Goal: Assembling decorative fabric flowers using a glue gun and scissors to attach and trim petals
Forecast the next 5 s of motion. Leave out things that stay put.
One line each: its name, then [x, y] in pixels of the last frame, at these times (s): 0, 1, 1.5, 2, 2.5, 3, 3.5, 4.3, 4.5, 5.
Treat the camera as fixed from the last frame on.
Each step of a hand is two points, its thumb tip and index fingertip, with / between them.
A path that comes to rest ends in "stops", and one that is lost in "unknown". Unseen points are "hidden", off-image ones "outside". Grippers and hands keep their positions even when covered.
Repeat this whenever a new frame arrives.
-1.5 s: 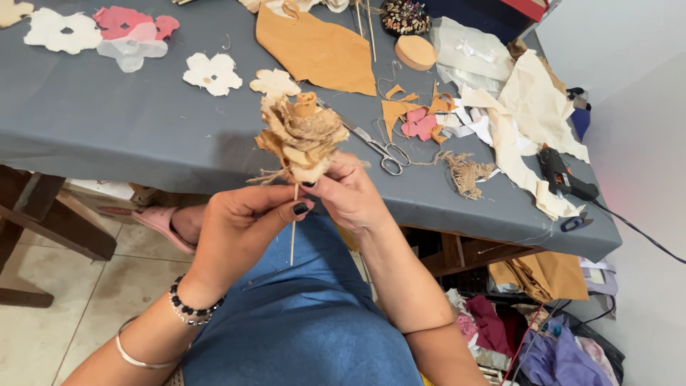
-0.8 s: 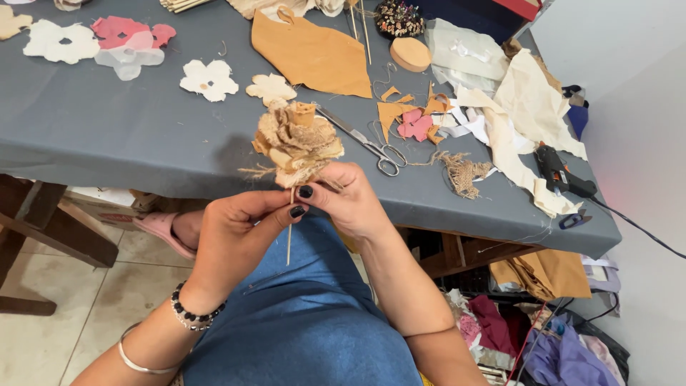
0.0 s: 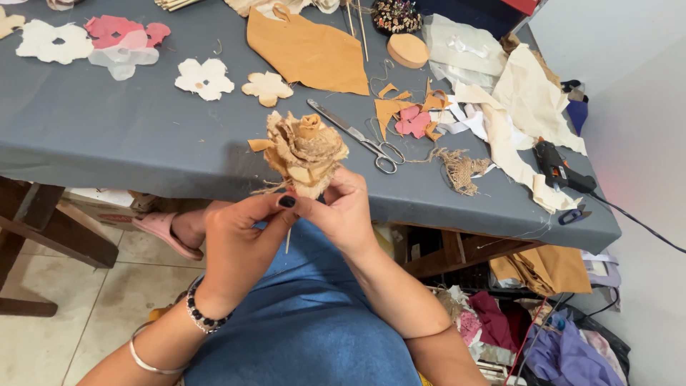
tan burlap flower on a stick: [304, 153] [298, 178] [282, 178] [235, 57] [236, 66] [261, 69] [243, 87] [251, 86] [256, 88] [258, 138]
left hand: [298, 205]/[291, 198] [284, 216]/[283, 209] [269, 228]/[268, 214] [243, 168]/[246, 137] [209, 143]/[209, 104] [181, 145]/[178, 95] [200, 136]/[208, 111] [191, 135]/[204, 111] [186, 133]/[202, 110] [245, 225]/[247, 204]
right hand: [286, 201]/[297, 185] [289, 215]/[294, 200] [274, 211]/[274, 210] [256, 225]/[246, 218] [257, 222]/[248, 215] [263, 218]/[254, 210] [257, 224]/[247, 219] [259, 225]/[249, 220] stops

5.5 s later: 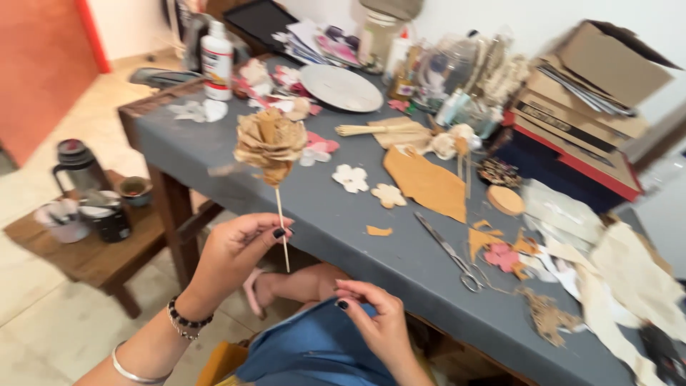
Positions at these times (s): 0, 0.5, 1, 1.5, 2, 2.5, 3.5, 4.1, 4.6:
tan burlap flower on a stick: [269, 145] [195, 125] [174, 134] [171, 139] [175, 140] [175, 140] [157, 123] [153, 119] [154, 119]
left hand: [276, 232]/[288, 223] [222, 211]/[226, 202] [167, 188]/[172, 180] [170, 191]/[173, 184] [174, 195]/[177, 187] [178, 196]/[180, 188] stops
right hand: [345, 299]/[339, 284] [338, 305]/[328, 298] [337, 307]/[329, 302] [334, 309]/[326, 306] [341, 305]/[327, 304] [343, 307]/[336, 322] [349, 303]/[345, 313] [353, 304]/[351, 315] [357, 305]/[349, 312]

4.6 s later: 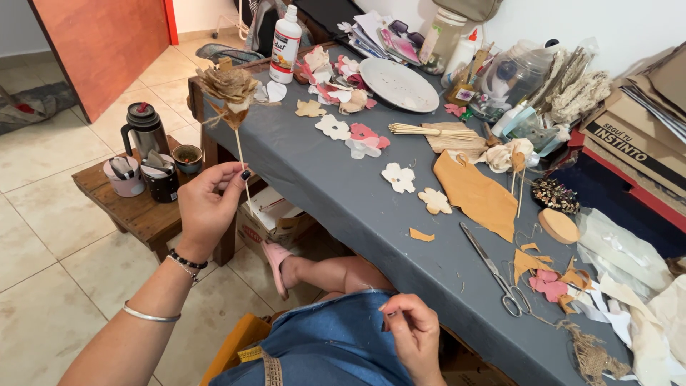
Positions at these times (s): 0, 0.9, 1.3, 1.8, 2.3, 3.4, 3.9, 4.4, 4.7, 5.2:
tan burlap flower on a stick: [228, 94] [231, 95] [234, 95] [355, 98] [486, 100] [490, 116] [487, 119] [488, 121] stops
left hand: [241, 174]/[244, 165] [243, 176]/[246, 166] [245, 178]/[248, 167] [336, 188]/[340, 179] [472, 142]/[471, 139] [484, 146]/[487, 148] [484, 145]/[487, 146] [485, 145]/[487, 149] stops
right hand: [393, 307]/[384, 313] [389, 306]/[387, 316] [395, 306]/[390, 313] [423, 304]/[440, 292] [545, 314]/[550, 309] [545, 311]/[530, 319] stops

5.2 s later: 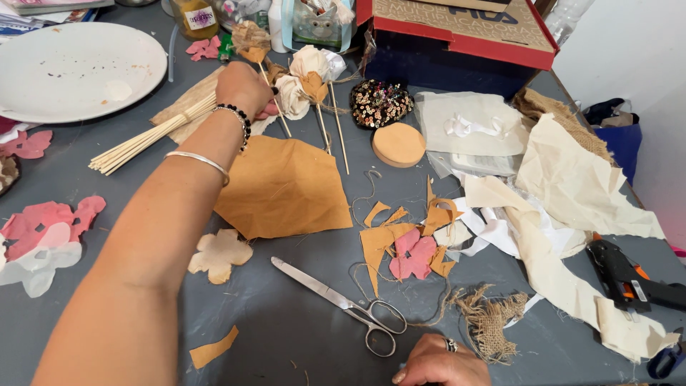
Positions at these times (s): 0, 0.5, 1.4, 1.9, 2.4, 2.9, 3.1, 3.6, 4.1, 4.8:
tan burlap flower on a stick: [252, 44] [242, 49] [237, 53] stops
large cream fabric rose with tan leaves on a stick: [310, 68] [310, 68] [310, 68] [310, 68] [310, 68] [310, 68] [310, 68] outside outside [302, 46]
left hand: [264, 94]/[271, 99] [260, 95]/[265, 96] [153, 114]/[165, 123] [165, 166]/[152, 170] outside [169, 207]/[168, 200] [184, 205]/[187, 202] [164, 206]/[176, 189] [159, 200]/[170, 175] [185, 218]/[200, 199]
right hand: [405, 378]/[396, 381] [397, 374]/[395, 384] [400, 368]/[391, 366] [373, 369]/[368, 364] [375, 364]/[366, 349] [313, 125]/[325, 131] [318, 128]/[327, 130] [272, 60]/[271, 66] [266, 37]/[278, 46] [324, 92]/[322, 94]

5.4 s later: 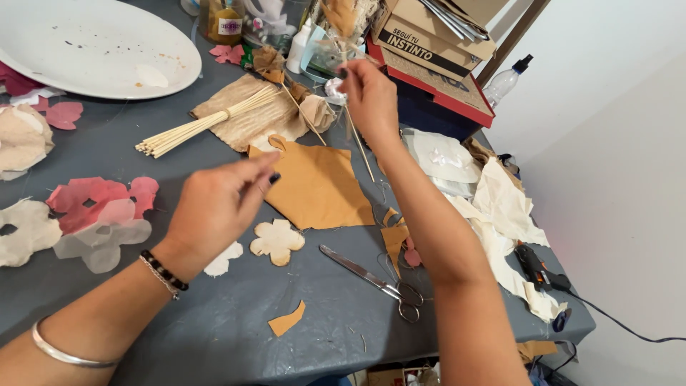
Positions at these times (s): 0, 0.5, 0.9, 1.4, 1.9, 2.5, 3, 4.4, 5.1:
tan burlap flower on a stick: [269, 65] [269, 65] [265, 64] outside [531, 11] [290, 329] [286, 362] [279, 352] [279, 379]
large cream fabric rose with tan leaves on a stick: [343, 13] [179, 45] [166, 31] [164, 21] [187, 18] outside outside outside outside
left hand: [266, 179]/[276, 155] [236, 134]/[213, 181] [218, 128]/[233, 124] [223, 130]/[236, 119] [278, 213]/[288, 209] outside outside outside outside
right hand: [349, 75]/[337, 70] [264, 141]/[251, 141] [315, 116]/[319, 123] [317, 86]/[315, 104] [403, 222]/[388, 208] outside outside outside outside

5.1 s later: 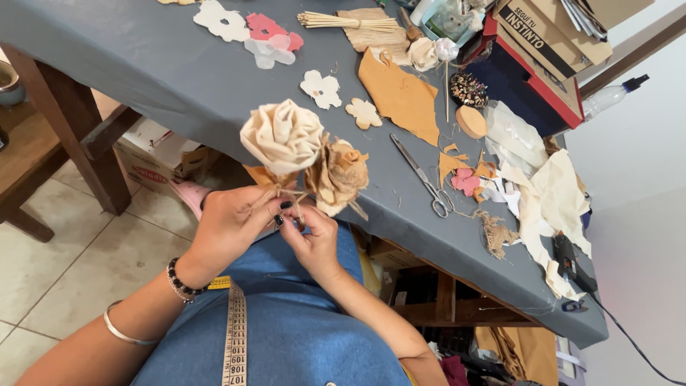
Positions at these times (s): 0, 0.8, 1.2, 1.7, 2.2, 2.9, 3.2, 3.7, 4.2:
tan burlap flower on a stick: [338, 175] [355, 143] outside outside [449, 13] [442, 4] stops
large cream fabric rose with tan leaves on a stick: [281, 139] [270, 102] outside [436, 2] [427, 17] outside stops
left hand: [286, 194]/[279, 211] [309, 208]/[313, 195] [340, 138]/[353, 103] [319, 152]/[330, 135] [310, 164]/[323, 146] [327, 134]/[337, 124] [317, 131]/[328, 130] [256, 50]/[255, 42] [257, 47]/[243, 62]
right hand: [280, 216]/[283, 215] [315, 219]/[312, 214] [467, 88]/[461, 90] [443, 68]/[443, 77] [438, 80]/[436, 86] [448, 61]/[445, 58] [421, 79]/[407, 83] [424, 140]/[419, 149] [415, 145]/[408, 150]

